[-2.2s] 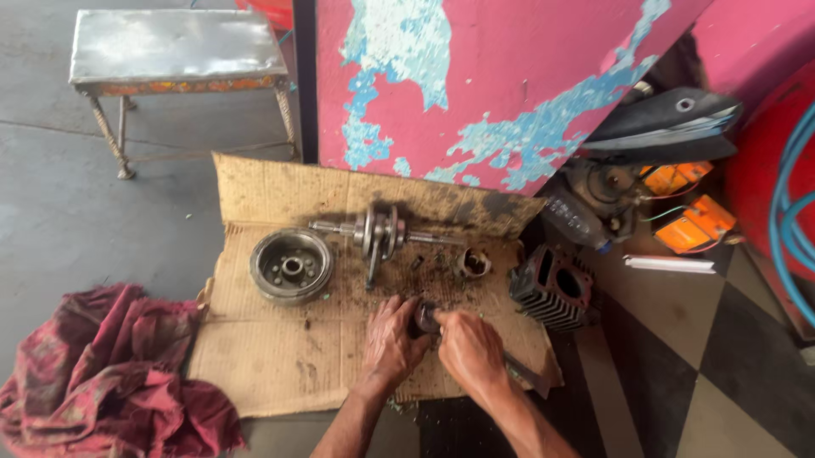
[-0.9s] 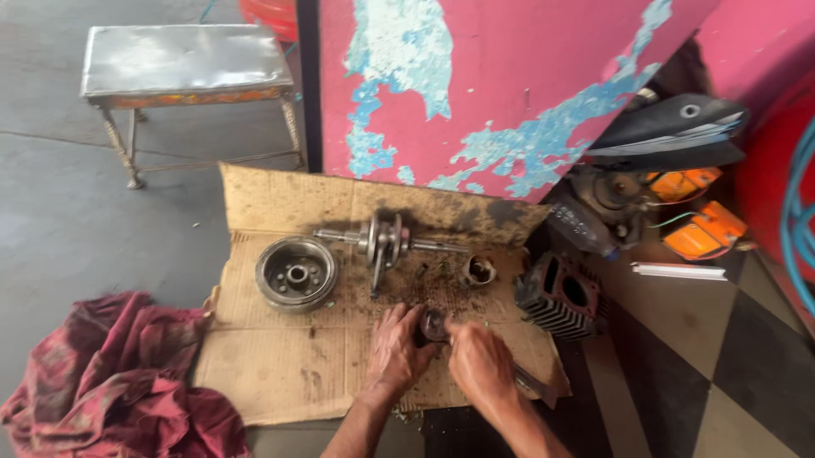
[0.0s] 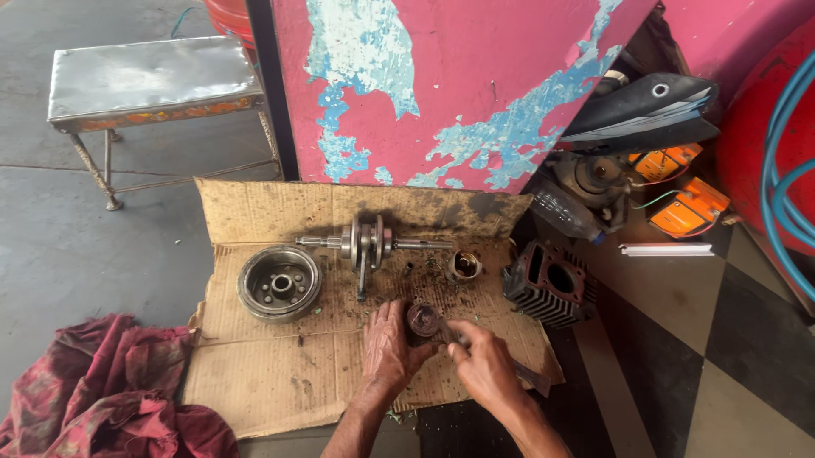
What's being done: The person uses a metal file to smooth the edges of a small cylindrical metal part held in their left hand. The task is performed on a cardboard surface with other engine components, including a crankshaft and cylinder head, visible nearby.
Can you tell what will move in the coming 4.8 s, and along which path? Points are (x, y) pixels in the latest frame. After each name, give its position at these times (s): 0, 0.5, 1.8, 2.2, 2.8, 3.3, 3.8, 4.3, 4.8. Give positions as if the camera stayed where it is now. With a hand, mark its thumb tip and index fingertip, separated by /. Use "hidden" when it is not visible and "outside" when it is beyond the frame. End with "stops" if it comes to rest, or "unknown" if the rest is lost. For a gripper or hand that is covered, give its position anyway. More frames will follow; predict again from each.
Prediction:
thin flat metal file: (456, 338) hidden (443, 333) (441, 325) (438, 315) (437, 315) (436, 315) (435, 315) (439, 324)
left hand: (439, 351)/(409, 300) (431, 343)/(410, 305) (435, 340)/(410, 303) (430, 340)/(410, 302) (426, 340)/(406, 300) stops
right hand: (457, 352)/(454, 328) (452, 336)/(437, 320) (455, 350)/(447, 331) (458, 331)/(445, 323) (452, 330)/(442, 325) (446, 336)/(437, 327) (455, 327)/(444, 320) (455, 334)/(439, 323) (443, 327)/(433, 315)

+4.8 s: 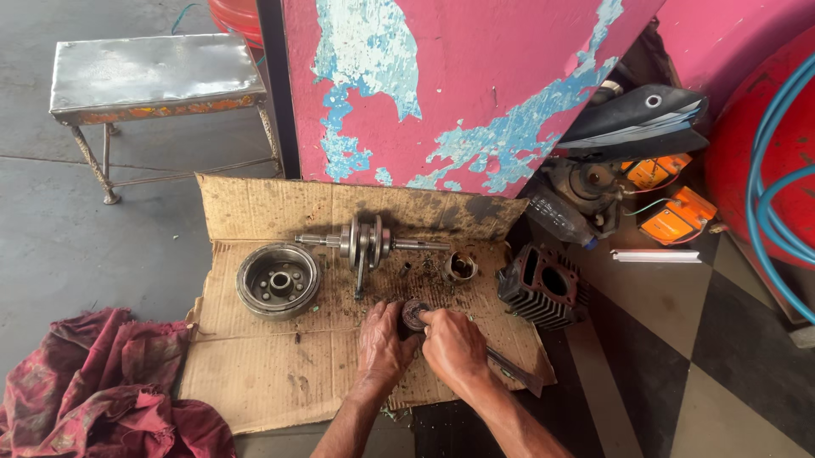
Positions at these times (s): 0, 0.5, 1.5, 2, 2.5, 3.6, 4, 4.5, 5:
small dark-topped metal piston: (413, 316) (417, 323) (425, 326) (424, 326) (426, 324) (425, 329) (431, 327) (429, 326) (420, 325)
left hand: (415, 338)/(396, 300) (417, 348)/(400, 303) (433, 353)/(413, 313) (433, 352)/(411, 314) (429, 352)/(411, 317) (428, 351)/(410, 321) (434, 354)/(416, 315) (429, 351)/(408, 304) (422, 348)/(404, 308)
right hand: (438, 327)/(428, 315) (442, 352)/(440, 325) (441, 340)/(439, 318) (443, 351)/(440, 338) (453, 345)/(443, 335) (438, 346)/(436, 332) (449, 350)/(448, 338) (451, 348)/(443, 335) (437, 346)/(431, 332)

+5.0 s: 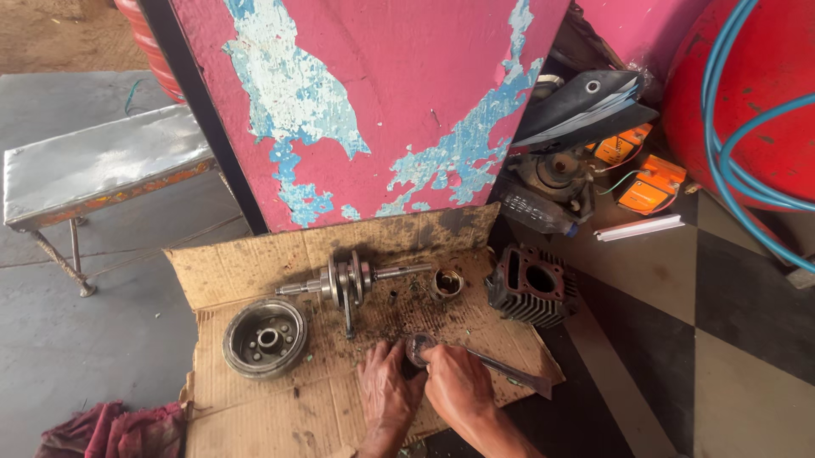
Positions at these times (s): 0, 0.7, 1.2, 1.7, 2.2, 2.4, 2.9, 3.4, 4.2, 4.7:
small dark-topped metal piston: (419, 350) (424, 351) (422, 341) (397, 315) (412, 337) (413, 340) stops
thin flat metal file: hidden (446, 363) (476, 365) (482, 362) (454, 364) (444, 362) hidden hidden hidden hidden
left hand: (424, 374)/(400, 335) (435, 375)/(406, 335) (429, 365)/(404, 320) (414, 337)/(381, 305) (427, 362)/(392, 324) (423, 363)/(391, 324) (412, 365)/(387, 328) stops
right hand: (438, 369)/(431, 356) (445, 372)/(439, 356) (472, 373)/(469, 351) (481, 377)/(477, 356) (446, 370)/(441, 349) (446, 375)/(442, 358) (449, 359)/(435, 352) (445, 366)/(434, 351) (437, 364)/(423, 353) (442, 355)/(428, 349)

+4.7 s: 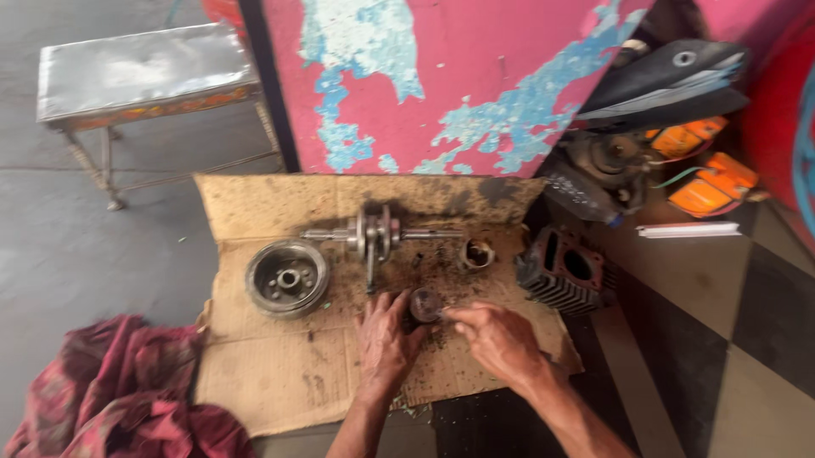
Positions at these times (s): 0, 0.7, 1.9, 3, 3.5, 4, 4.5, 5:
thin flat metal file: hidden (503, 353) (473, 262) (477, 273) (479, 277) (479, 269) (473, 267) (469, 264)
right hand: (459, 324)/(445, 315) (483, 321)/(476, 300) (452, 302)/(448, 300) (446, 305)/(443, 305) (443, 308)/(442, 308) (444, 300)/(447, 303) (441, 301)/(444, 305) (437, 301)/(442, 306)

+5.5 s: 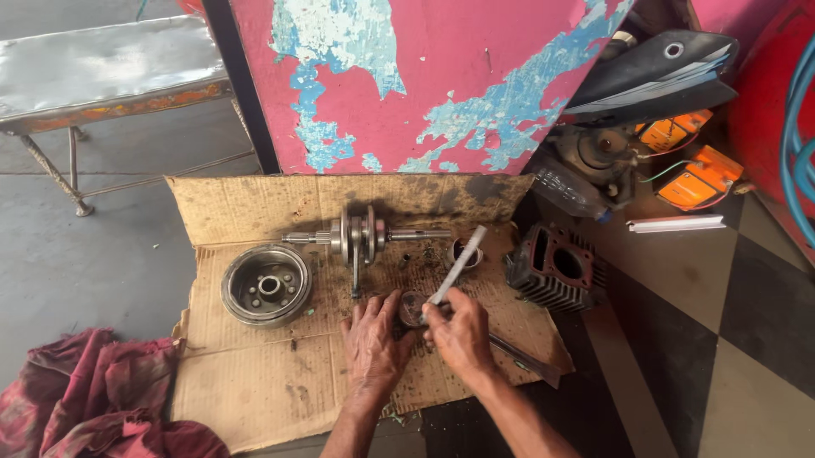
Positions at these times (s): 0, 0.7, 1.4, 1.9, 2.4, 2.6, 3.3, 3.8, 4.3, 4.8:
thin flat metal file: (458, 266) (457, 282) (464, 273) (453, 268) (452, 267) (448, 261) (450, 271) stops

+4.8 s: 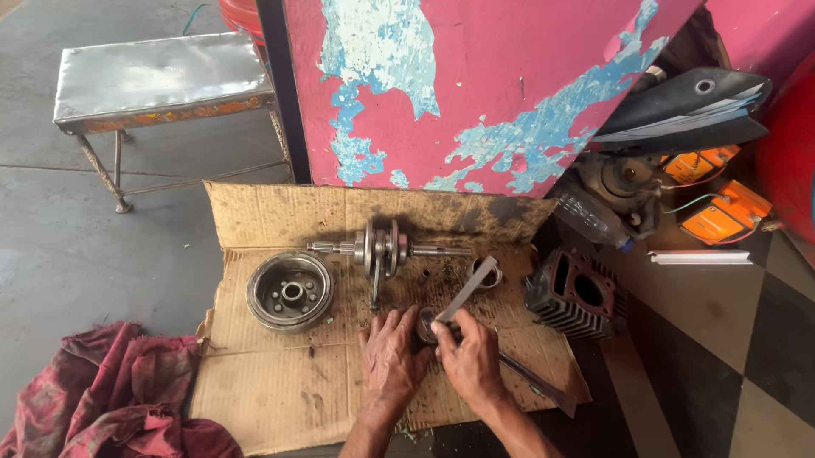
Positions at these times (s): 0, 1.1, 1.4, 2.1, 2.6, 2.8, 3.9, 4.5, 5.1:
thin flat metal file: (466, 290) (476, 275) (474, 285) (470, 275) (464, 272) (473, 269) (454, 269) (456, 270) (450, 267)
right hand: (435, 325)/(436, 324) (445, 311)/(445, 313) (441, 316)/(445, 315) (443, 310)/(447, 319) (440, 312)/(445, 317) (446, 309)/(448, 311) (440, 314)/(444, 314) (437, 309)/(439, 308) (437, 310)/(445, 316)

